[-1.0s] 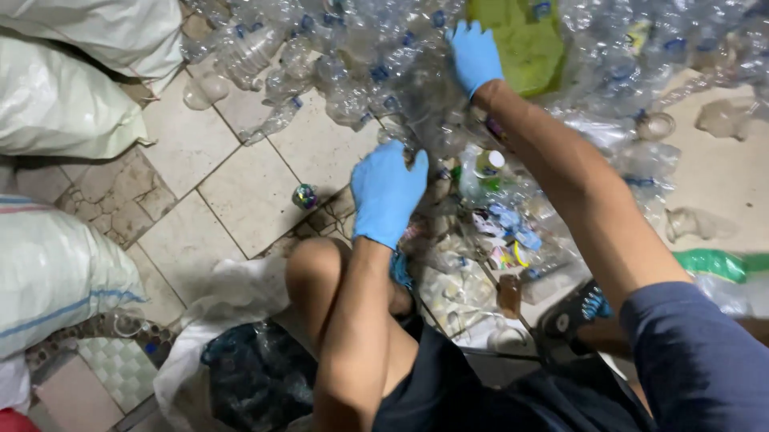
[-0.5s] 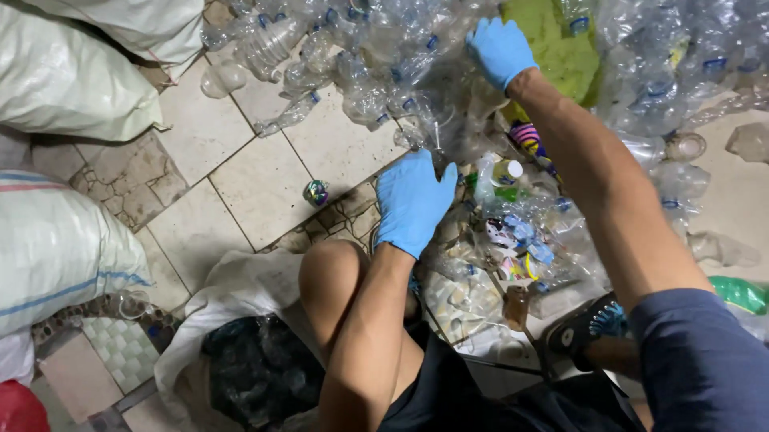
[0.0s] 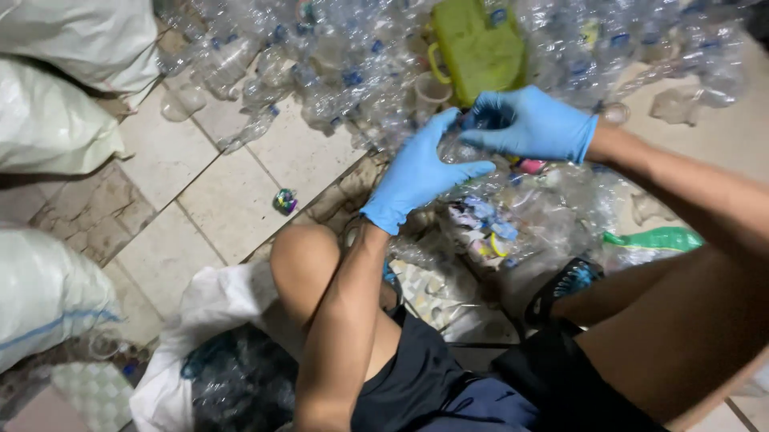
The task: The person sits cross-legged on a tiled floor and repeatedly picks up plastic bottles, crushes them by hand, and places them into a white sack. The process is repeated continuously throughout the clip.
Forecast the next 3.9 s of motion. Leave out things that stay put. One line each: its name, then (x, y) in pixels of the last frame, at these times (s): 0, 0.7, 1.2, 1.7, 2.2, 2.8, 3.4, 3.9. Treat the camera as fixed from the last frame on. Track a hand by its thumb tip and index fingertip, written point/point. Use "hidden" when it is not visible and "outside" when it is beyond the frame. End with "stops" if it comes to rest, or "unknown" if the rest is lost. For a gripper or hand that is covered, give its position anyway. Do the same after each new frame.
clear plastic bottle: (466, 138) (457, 160) (467, 156) (488, 179) (438, 159) (457, 161) (472, 168) (477, 189)
left hand: (487, 165)/(458, 114) (440, 110)/(448, 127) (435, 117)/(449, 113) (475, 133)/(495, 148) (387, 126)/(404, 112) (420, 131)/(444, 128) (434, 125)/(455, 125) (468, 167)/(456, 203)
right hand: (463, 136)/(475, 130) (458, 196)/(470, 167) (500, 149)/(485, 160) (497, 157)/(494, 211) (463, 217)/(489, 151) (496, 153)/(501, 186) (499, 145)/(506, 170) (519, 179)/(525, 193)

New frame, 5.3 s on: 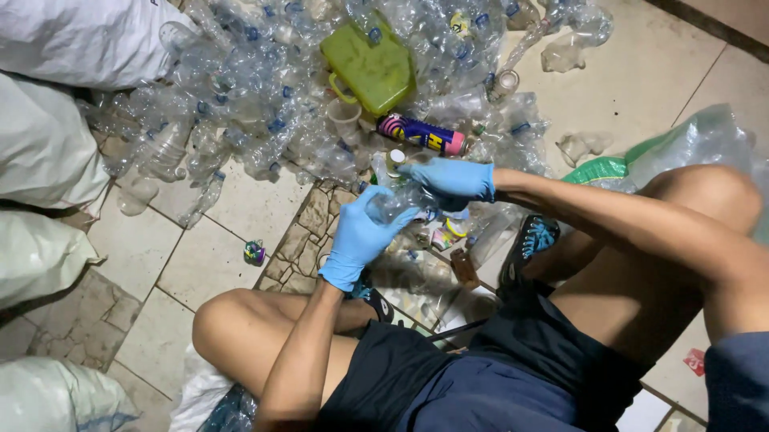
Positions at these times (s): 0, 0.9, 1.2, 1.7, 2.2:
clear plastic bottle: (402, 198) (405, 215) (411, 217) (433, 227) (411, 199)
left hand: (417, 215)/(396, 198) (423, 232)/(413, 233) (409, 232)/(402, 224) (430, 251)/(419, 236) (420, 229)/(419, 255)
right hand: (407, 160)/(433, 184) (406, 180)/(432, 190) (406, 175)/(429, 198) (450, 222)/(417, 201) (411, 166)/(396, 154)

